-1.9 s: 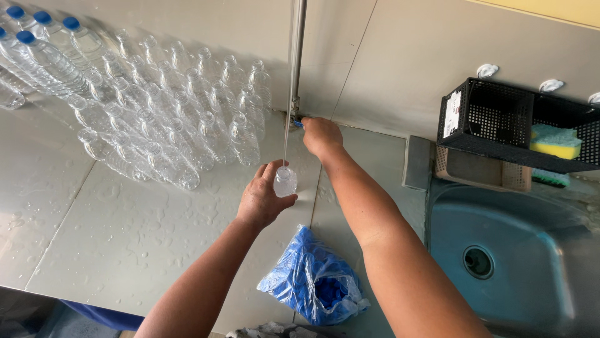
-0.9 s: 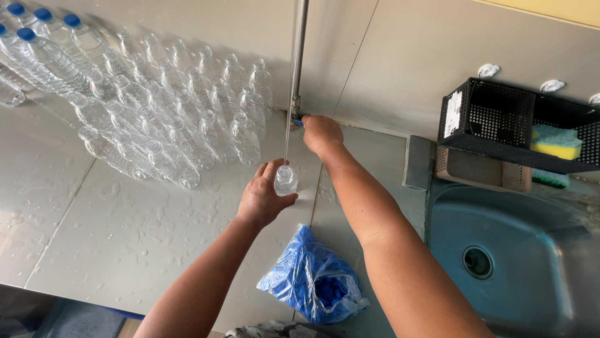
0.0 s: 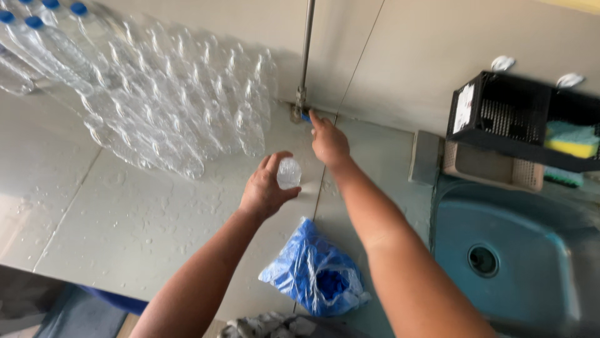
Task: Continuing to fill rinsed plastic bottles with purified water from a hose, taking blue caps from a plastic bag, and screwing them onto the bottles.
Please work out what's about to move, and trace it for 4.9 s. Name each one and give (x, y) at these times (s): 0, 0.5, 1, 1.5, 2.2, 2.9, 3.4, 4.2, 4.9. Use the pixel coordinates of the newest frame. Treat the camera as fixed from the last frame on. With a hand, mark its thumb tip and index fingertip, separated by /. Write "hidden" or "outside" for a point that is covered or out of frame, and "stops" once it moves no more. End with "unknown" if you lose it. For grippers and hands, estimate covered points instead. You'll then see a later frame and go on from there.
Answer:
clear plastic bottle: (289, 174) (289, 173) (285, 182) (285, 182) (286, 175) (291, 173) (234, 211) (248, 218) (230, 202)
blue bottle cap: hidden hidden (329, 290) (282, 257) (277, 166) (281, 163) (248, 183) (272, 200) (157, 210)
left hand: (298, 191)/(290, 154) (297, 191)/(290, 154) (290, 220)/(271, 177) (283, 246)/(278, 257) (302, 191)/(290, 156) (304, 188)/(297, 156) (252, 230)/(281, 180) (227, 207)/(232, 218) (200, 220)/(171, 208)
right hand: (314, 131)/(313, 113) (327, 284)/(331, 282) (328, 299)/(333, 299) (277, 268)/(280, 246) (287, 171)/(282, 160) (278, 167)/(297, 162) (234, 188)/(266, 178) (259, 194)/(287, 211) (252, 177)/(260, 193)

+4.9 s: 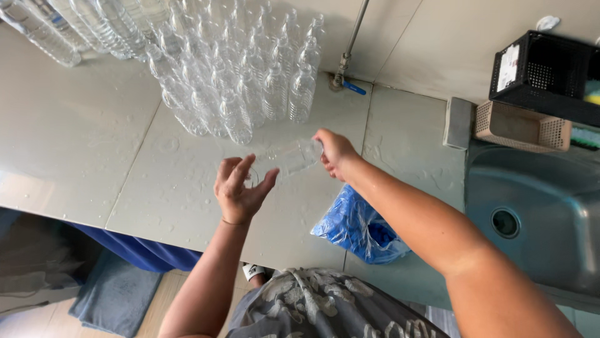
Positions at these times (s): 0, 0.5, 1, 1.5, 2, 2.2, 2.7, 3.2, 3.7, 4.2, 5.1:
clear plastic bottle: (292, 158) (184, 181) (122, 62) (145, 25) stops
clear plastic bottle: (234, 119) (234, 119) (234, 119) (234, 119) (234, 119) (234, 119) (234, 119) (328, 136) (347, 130) stops
blue bottle cap: (249, 154) (173, 160) (120, 43) outside stops
left hand: (274, 170)/(251, 157) (216, 196)/(192, 163) (140, 75)/(116, 48) (155, 26)/outside (159, 99)/(140, 111) (241, 161)/(239, 147) (258, 119)/(214, 106) (342, 147)/(326, 109) (365, 138)/(354, 113) stops
right hand: (314, 134)/(321, 149) (172, 156)/(191, 162) (125, 111)/(145, 100) (280, 200)/(284, 209) (430, 249)/(435, 252) (415, 230)/(417, 230) (412, 187)/(412, 185) (359, 89)/(369, 79) (358, 81)/(357, 89) (357, 77)/(355, 86) (361, 81)/(359, 89)

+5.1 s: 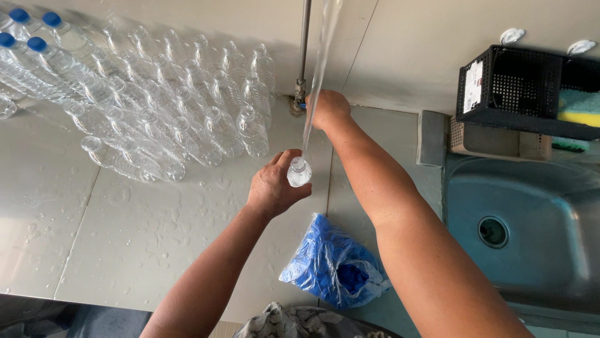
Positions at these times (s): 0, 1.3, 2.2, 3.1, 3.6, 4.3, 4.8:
right hand: (315, 110)/(316, 118) (313, 104)/(312, 117) (302, 98)/(312, 116) (318, 113)/(312, 117) stops

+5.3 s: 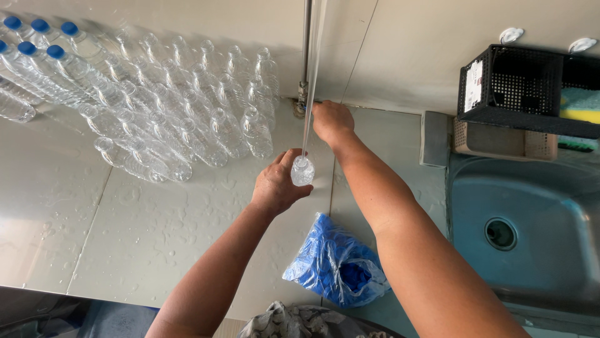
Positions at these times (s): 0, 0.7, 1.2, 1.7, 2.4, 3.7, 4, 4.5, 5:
clear plastic bottle: (302, 171) (303, 169) (302, 170) (302, 171) (302, 171) (295, 175) (270, 208) (260, 226) (260, 226)
left hand: (309, 191)/(303, 156) (310, 191)/(303, 155) (309, 191)/(305, 154) (309, 191)/(304, 155) (309, 189)/(304, 153) (303, 193)/(298, 158) (278, 225)/(273, 190) (262, 255)/(259, 202) (252, 277)/(258, 285)
right hand: (321, 113)/(316, 115) (320, 113)/(313, 112) (320, 119)/(313, 106) (321, 115)/(311, 106) (326, 115)/(313, 107) (347, 274)/(350, 272) (331, 280)/(330, 268) (341, 277)/(340, 270) (246, 297)/(245, 290)

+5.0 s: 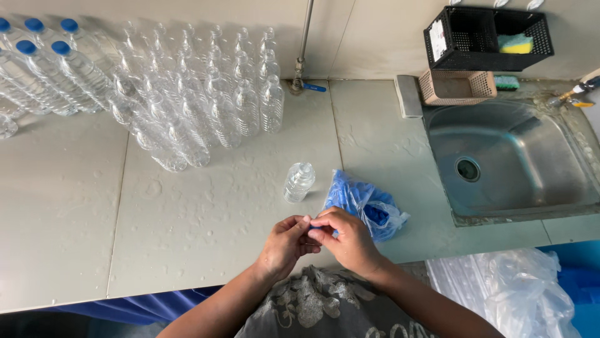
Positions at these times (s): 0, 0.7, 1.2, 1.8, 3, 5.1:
clear plastic bottle: (299, 182) (299, 182) (304, 177) (308, 178) (292, 153) (16, 98)
blue bottle cap: (314, 226) (309, 184) (287, 161) (279, 166) hidden hidden
left hand: (308, 218)/(314, 226) (312, 212)/(291, 189) (320, 185)/(309, 162) (321, 188)/(312, 160) (278, 159)/(271, 161) unknown
right hand: (313, 231)/(312, 224) (313, 199)/(311, 186) (304, 177)/(308, 165) (299, 168)/(316, 165) (310, 118)/(325, 135) (323, 178)/(332, 189)

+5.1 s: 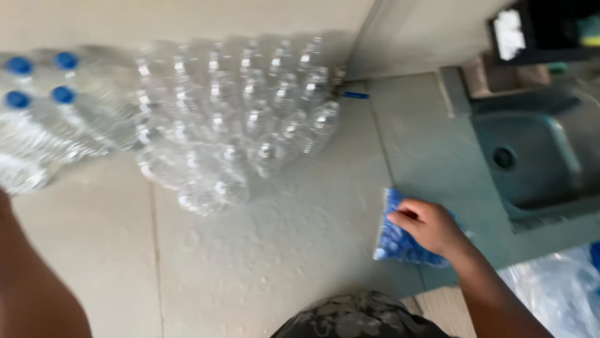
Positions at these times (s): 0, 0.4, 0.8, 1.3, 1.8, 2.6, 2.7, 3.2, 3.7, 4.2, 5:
clear plastic bottle: (228, 186) (228, 186) (306, 221) (370, 156) stops
right hand: (391, 215)/(403, 227) (402, 197)/(407, 199) (372, 116)/(376, 98) (356, 96)/(353, 102) (362, 94)/(357, 99) (363, 92)/(359, 98) (363, 92)/(361, 98) (365, 93)/(363, 98) (371, 92)/(370, 101) (369, 92)/(367, 101) (364, 91)/(362, 94)

